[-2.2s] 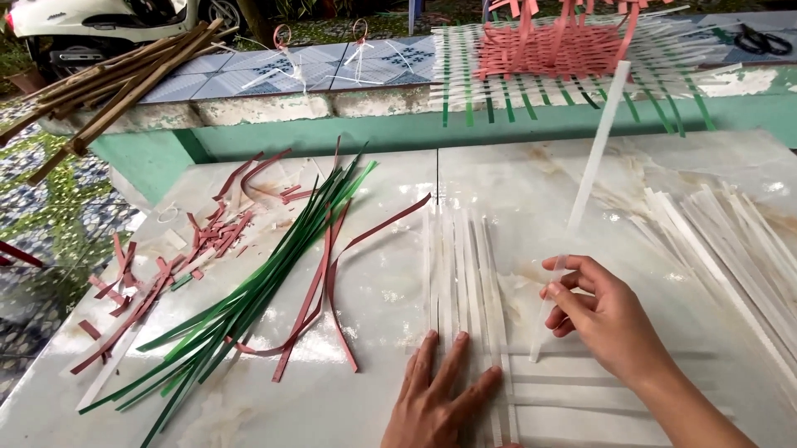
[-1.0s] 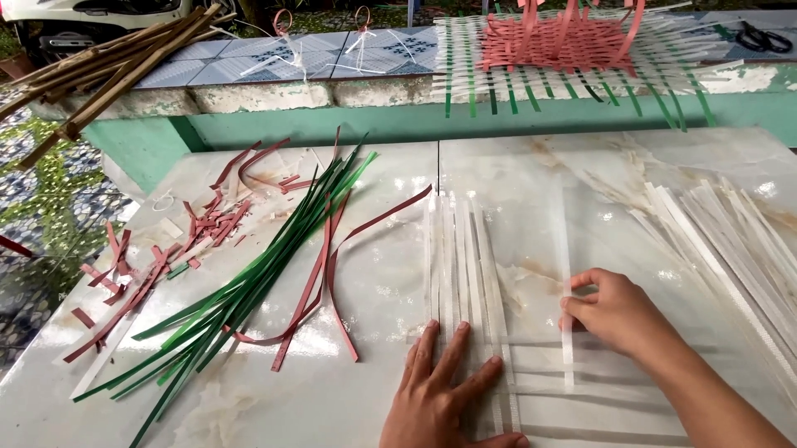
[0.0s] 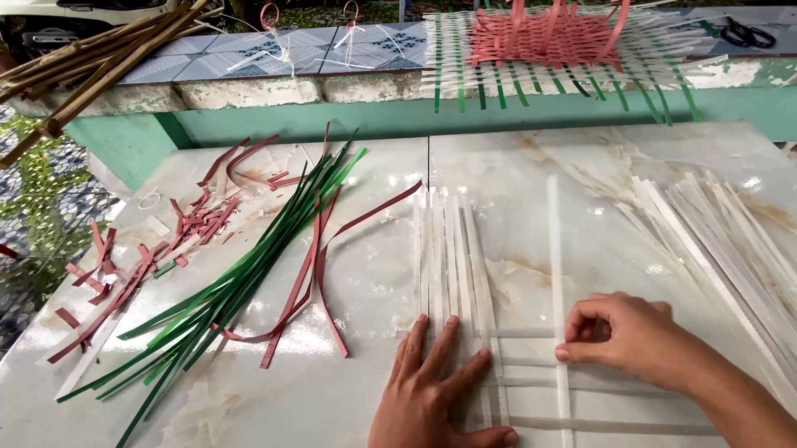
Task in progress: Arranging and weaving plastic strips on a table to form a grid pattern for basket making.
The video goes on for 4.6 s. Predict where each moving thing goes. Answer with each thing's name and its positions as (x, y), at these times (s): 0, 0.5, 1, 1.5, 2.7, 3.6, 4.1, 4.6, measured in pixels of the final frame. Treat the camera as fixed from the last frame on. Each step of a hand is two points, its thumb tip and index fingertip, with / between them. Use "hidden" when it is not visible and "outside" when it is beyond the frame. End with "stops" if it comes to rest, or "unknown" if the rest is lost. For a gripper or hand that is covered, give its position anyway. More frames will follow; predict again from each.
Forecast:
translucent white plastic strip: (559, 311) (535, 324) (494, 325) (494, 313) (501, 327) stops
left hand: (512, 439)/(489, 353) (510, 438)/(487, 352) (508, 431)/(487, 355) (507, 431)/(491, 358) (339, 376)/(358, 343) (489, 402)/(469, 346) (491, 402)/(463, 344) (487, 402)/(461, 345)
right hand: (554, 355)/(575, 355) (536, 444)/(536, 318) outside/(498, 325) outside/(504, 321) (541, 421)/(543, 349) (522, 427)/(525, 343) (521, 427)/(525, 346) (522, 426)/(529, 367)

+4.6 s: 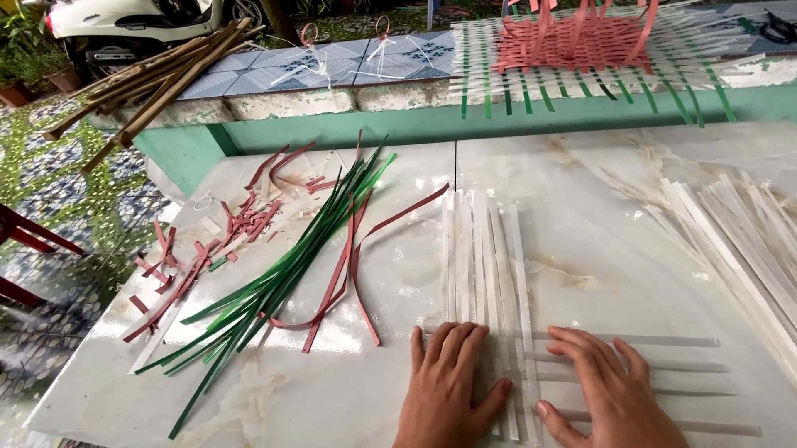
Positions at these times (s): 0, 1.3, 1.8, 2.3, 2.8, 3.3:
left hand: (508, 382)/(485, 330) (486, 374)/(489, 343) (455, 385)/(481, 337) (448, 373)/(482, 336) (449, 385)/(481, 338) (465, 404)/(480, 341)
right hand: (542, 409)/(550, 355) (536, 413)/(532, 351) (553, 404)/(536, 351) (562, 379)/(534, 354) (553, 413)/(533, 350) (556, 414)/(532, 349)

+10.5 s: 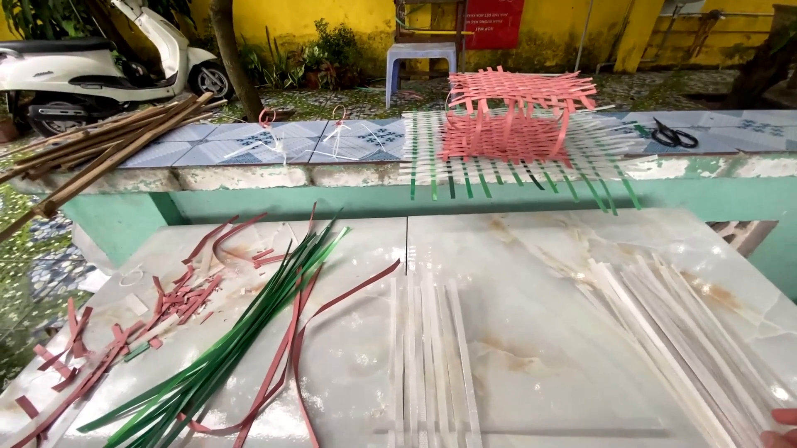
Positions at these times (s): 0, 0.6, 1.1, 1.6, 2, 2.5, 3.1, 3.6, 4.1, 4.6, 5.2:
translucent white plastic strip: hidden hidden (613, 294) (546, 268) (507, 322) (505, 347) (507, 343) (510, 341) (514, 357) (517, 376) (519, 371)

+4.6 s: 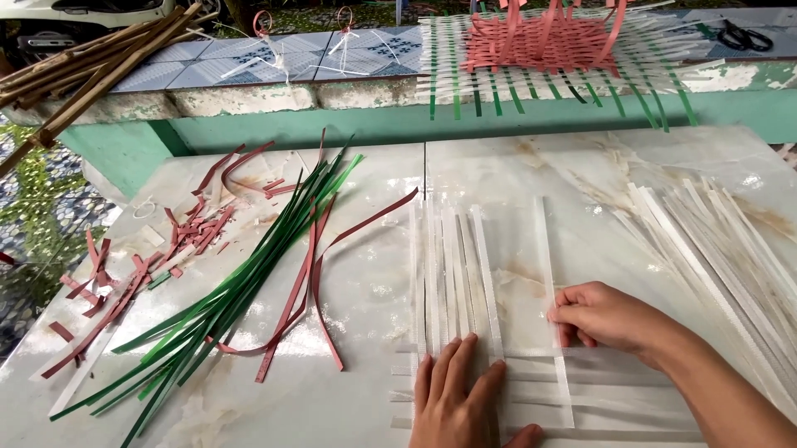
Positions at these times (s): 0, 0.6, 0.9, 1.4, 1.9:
translucent white plastic strip: (552, 306) (555, 301) (545, 320) (541, 327) (502, 322)
left hand: (543, 427)/(501, 368) (542, 429)/(501, 369) (542, 431)/(502, 368) (538, 433)/(501, 371) (531, 417)/(502, 371)
right hand: (549, 316)/(560, 333) (552, 337)/(562, 338) (549, 347)/(557, 345) (551, 434)/(534, 325) outside/(505, 339)

